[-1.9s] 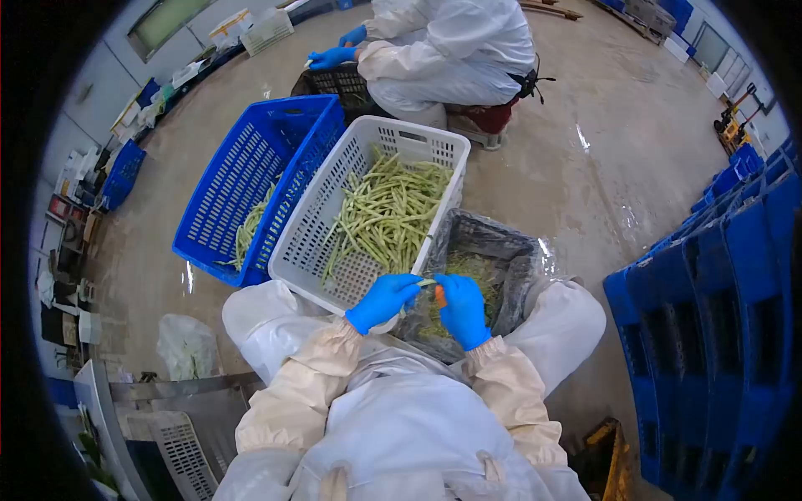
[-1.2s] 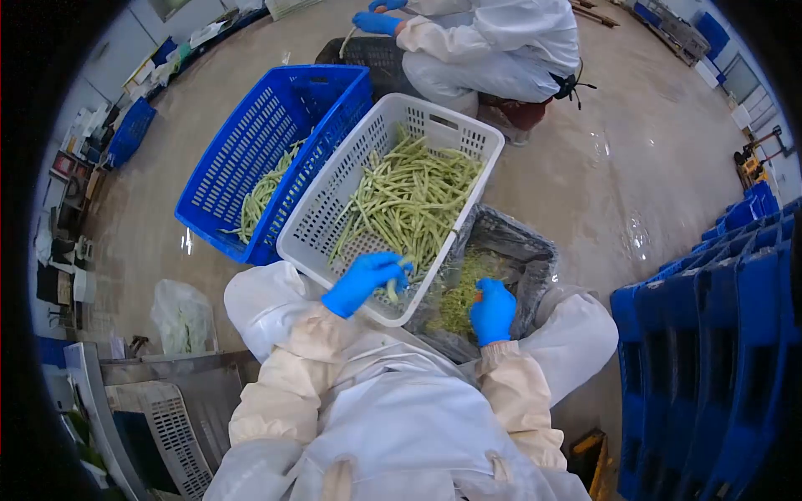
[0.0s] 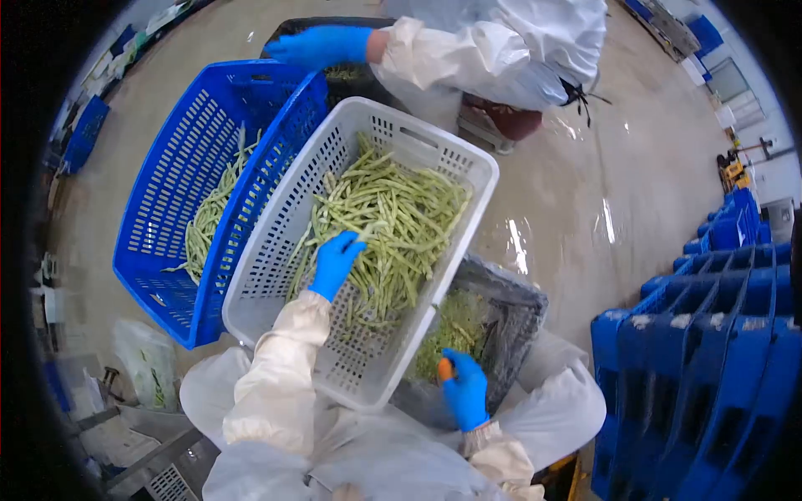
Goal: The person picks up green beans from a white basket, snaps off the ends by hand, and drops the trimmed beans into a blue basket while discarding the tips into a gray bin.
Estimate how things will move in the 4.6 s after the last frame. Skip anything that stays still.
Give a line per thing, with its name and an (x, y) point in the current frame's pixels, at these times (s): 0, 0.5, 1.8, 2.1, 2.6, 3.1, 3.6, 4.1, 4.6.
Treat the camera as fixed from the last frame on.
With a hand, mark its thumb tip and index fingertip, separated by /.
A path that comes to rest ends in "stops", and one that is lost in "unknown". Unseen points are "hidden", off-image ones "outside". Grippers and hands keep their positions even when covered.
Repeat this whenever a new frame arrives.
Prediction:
green bean: (358, 235) (414, 365) (415, 366) (436, 375) (154, 265) hidden hidden hidden hidden
green bean: hidden hidden hidden hidden hidden hidden (398, 305) (397, 387) (437, 384)
left hand: (359, 247)/(356, 243) (421, 378)/(415, 370) (422, 374)/(429, 354) (431, 382)/(434, 368) (212, 246)/(201, 233) (354, 256)/(349, 247) (386, 314)/(387, 300) (382, 387)/(396, 380) (433, 394)/(434, 382)
right hand: (442, 365)/(446, 351) (461, 383)/(457, 373) (428, 402)/(428, 395) (406, 420)/(406, 414) (464, 375)/(467, 372) (431, 369)/(439, 356) (460, 364)/(461, 351) (472, 399)/(463, 390) (498, 404)/(488, 407)

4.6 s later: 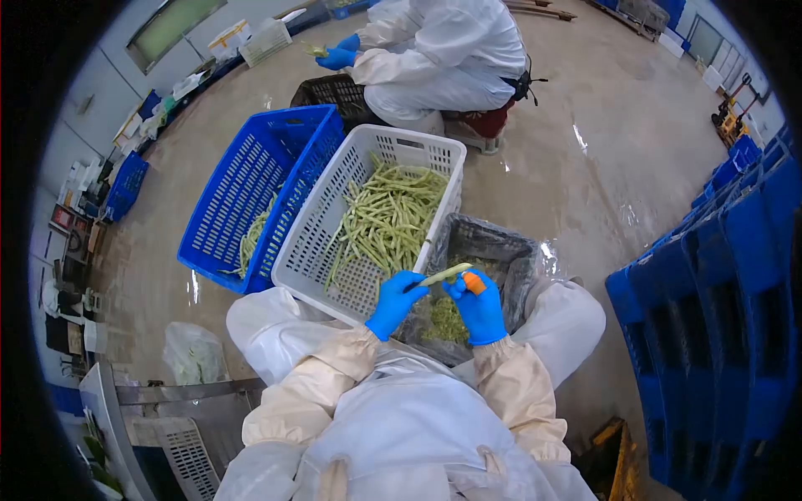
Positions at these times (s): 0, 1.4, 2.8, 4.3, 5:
green bean: (426, 282) (443, 250) hidden hidden hidden
green bean: hidden hidden (375, 200) (385, 260) (389, 289)
left hand: (425, 291)/(424, 281) (431, 255)/(436, 254) (369, 196)/(371, 194) (357, 255)/(364, 252) (393, 266)/(406, 268)
right hand: (469, 275)/(461, 280) (412, 313)/(413, 306) (442, 273)/(445, 267) (447, 283)/(446, 284) (436, 293)/(437, 288)

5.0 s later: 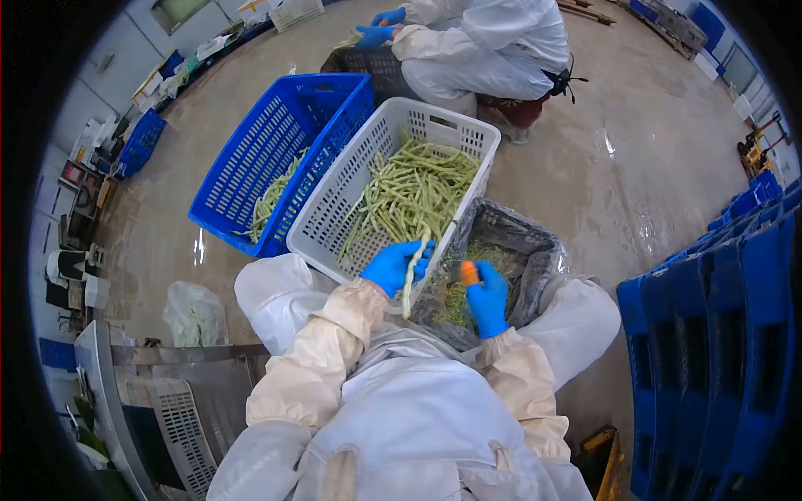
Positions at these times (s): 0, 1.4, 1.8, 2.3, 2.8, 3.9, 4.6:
green bean: (412, 267) (420, 241) (440, 263) (406, 262) (403, 253) (415, 266) (419, 266)
left hand: (419, 243)/(431, 246) (403, 212)/(411, 209) (440, 241)/(453, 245) (412, 258)/(421, 264) (412, 270)/(419, 268) (423, 274)/(424, 262) (423, 272)/(423, 263)
right hand: (462, 276)/(463, 271) (460, 278)/(456, 273) (469, 273)/(467, 267) (521, 262)/(524, 253) (450, 293)/(445, 290) (457, 269)/(457, 259) (448, 268)/(446, 266)

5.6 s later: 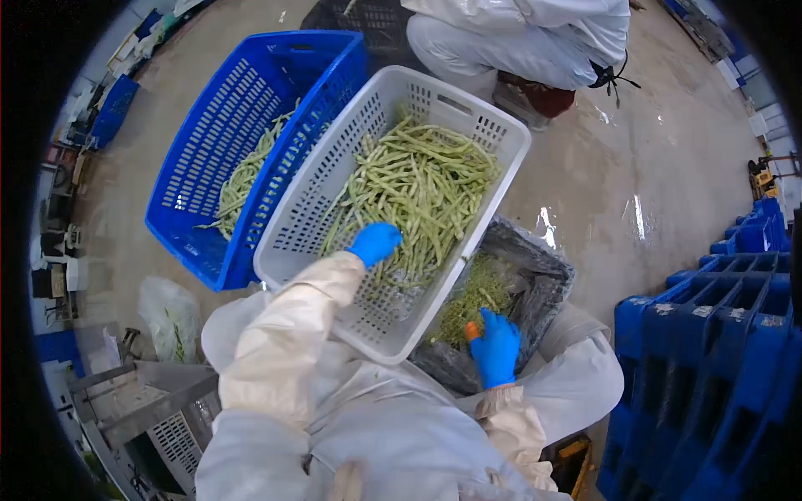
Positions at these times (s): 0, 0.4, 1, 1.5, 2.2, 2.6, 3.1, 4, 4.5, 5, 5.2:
green bean: hidden hidden (419, 337) (410, 347) (396, 299) (427, 303) (455, 318) hidden hidden hidden hidden
green bean: hidden hidden hidden hidden hidden hidden hidden hidden hidden (401, 236) (431, 264)
left hand: (400, 236)/(394, 235) (435, 243)/(428, 249) (397, 353)/(402, 334) (408, 355)/(411, 341) (384, 292)/(398, 278) (410, 292)/(428, 276) (445, 323)/(449, 308) (420, 238)/(419, 232) (410, 233)/(412, 225) (393, 208)/(396, 210) (418, 229)/(423, 229)
right hand: (475, 328)/(485, 315) (461, 325)/(468, 314) (484, 345)/(481, 326) (463, 360)/(460, 348) (493, 335)/(492, 325) (454, 363)/(442, 352) (448, 357)/(447, 348) (466, 323)/(471, 315) (460, 330)/(463, 321) (453, 327)/(459, 311) (444, 337)/(444, 321)

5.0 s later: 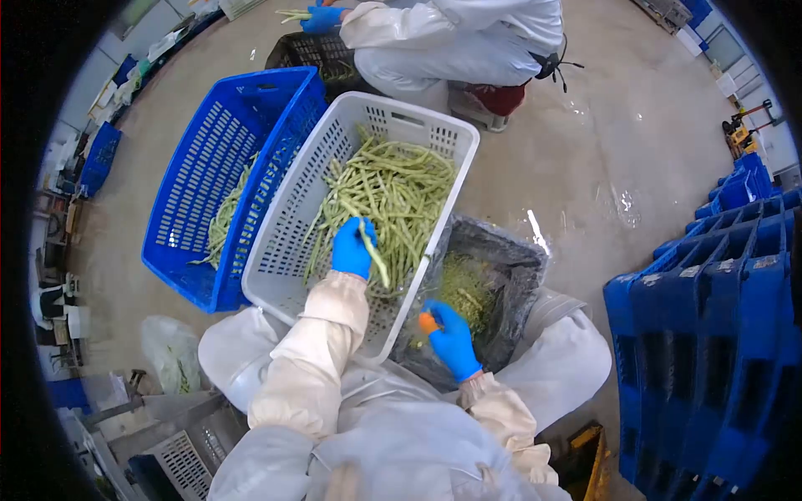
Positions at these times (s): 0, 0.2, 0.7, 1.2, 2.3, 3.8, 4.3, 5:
green bean: (368, 244) (392, 262) (381, 279) (389, 296) (393, 335) hidden hidden hidden
left hand: (357, 220)/(361, 221) (377, 233)/(382, 233) (366, 252)/(363, 250) (387, 269)/(379, 263) (390, 343)/(395, 334) (295, 211)/(291, 200) (387, 255)/(384, 261) (403, 358)/(410, 346)
right hand: (423, 320)/(428, 305) (413, 329)/(412, 314) (415, 341)/(414, 332) (411, 361)/(415, 357) (438, 341)/(435, 333) (458, 321)/(464, 314) (431, 315)/(434, 307) (432, 341)/(425, 324)

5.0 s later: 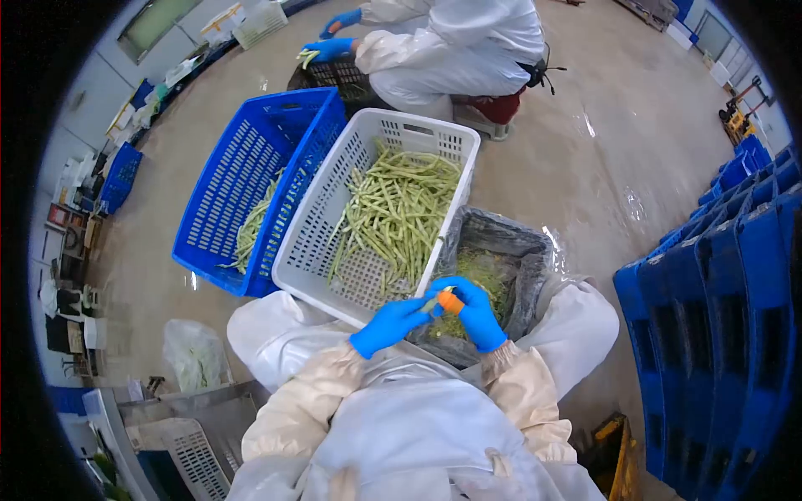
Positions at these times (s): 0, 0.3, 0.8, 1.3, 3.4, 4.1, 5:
green bean: (429, 304) (415, 292) (426, 293) (379, 244) hidden hidden hidden
left hand: (421, 321)/(427, 312) (411, 300)/(413, 286) (423, 299)/(426, 291) (359, 224)/(373, 212) (419, 250)/(421, 257) (433, 305)/(435, 287) (423, 301)/(425, 285)
right hand: (445, 295)/(439, 282) (452, 300)/(445, 292) (457, 297)/(449, 295) (475, 289)/(469, 283) (447, 291)/(451, 280) (466, 291)/(461, 284) (452, 327)/(455, 322)

